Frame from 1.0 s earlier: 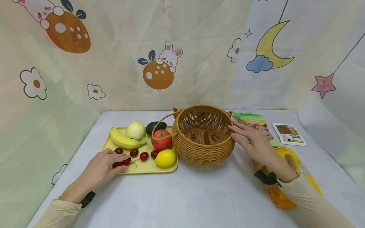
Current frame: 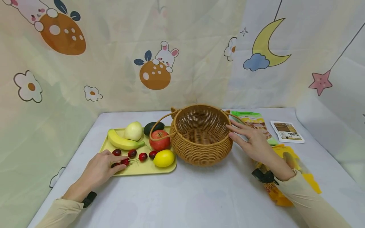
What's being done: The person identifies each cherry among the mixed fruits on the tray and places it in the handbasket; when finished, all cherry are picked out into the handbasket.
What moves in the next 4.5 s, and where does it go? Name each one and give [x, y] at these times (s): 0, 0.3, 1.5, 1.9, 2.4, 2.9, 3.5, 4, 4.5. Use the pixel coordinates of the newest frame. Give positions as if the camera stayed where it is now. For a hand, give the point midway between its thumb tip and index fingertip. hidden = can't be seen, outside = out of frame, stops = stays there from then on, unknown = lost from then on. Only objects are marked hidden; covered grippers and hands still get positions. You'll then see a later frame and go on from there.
red cherry: [125, 162] [123, 163] [172, 126] [197, 121] [211, 118] [211, 122] [210, 140] stops
left hand: [126, 164] [125, 164] [174, 127] [199, 123] [213, 119] [214, 124] [214, 124] [214, 124] [214, 117]

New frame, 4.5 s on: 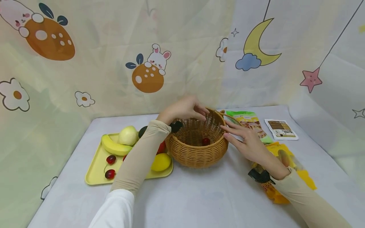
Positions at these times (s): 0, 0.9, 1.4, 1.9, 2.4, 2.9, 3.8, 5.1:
red cherry: [136, 163] [136, 163] [136, 163] [136, 163] [137, 164] [137, 164] [126, 161] [173, 118]
left hand: [208, 118] [156, 138] [129, 161] [135, 164] [139, 165] [141, 165] [130, 162] [177, 117]

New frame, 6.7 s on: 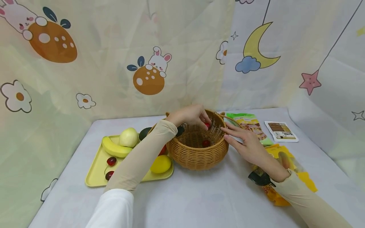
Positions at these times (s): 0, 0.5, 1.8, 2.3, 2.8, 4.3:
red cherry: [208, 125] [191, 133] stops
left hand: [211, 128] [211, 129] [207, 116] [166, 127] [128, 151] [113, 179]

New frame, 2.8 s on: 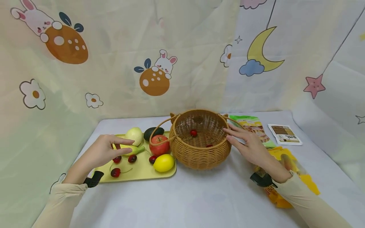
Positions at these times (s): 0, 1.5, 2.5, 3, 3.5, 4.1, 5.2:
red cherry: [116, 172] [116, 173] [116, 170] [133, 154] [166, 135] [194, 126] [210, 129]
left hand: [133, 148] [118, 175] [118, 171] [134, 157] [168, 137] [196, 126] [213, 130]

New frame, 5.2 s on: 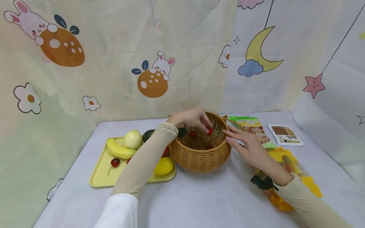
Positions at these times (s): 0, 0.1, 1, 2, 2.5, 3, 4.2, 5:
left hand: [212, 131] [212, 131] [211, 131] [198, 117] [147, 136] [115, 157] [118, 165] [119, 165]

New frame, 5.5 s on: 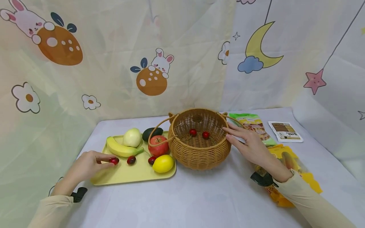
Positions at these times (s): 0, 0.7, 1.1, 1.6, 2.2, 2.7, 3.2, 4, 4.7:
red cherry: [114, 161] [134, 145] [156, 131] [182, 121] [204, 116] [209, 127] [209, 127] [202, 143] [202, 143]
left hand: [116, 163] [133, 147] [158, 132] [183, 122] [206, 117] [212, 127] stops

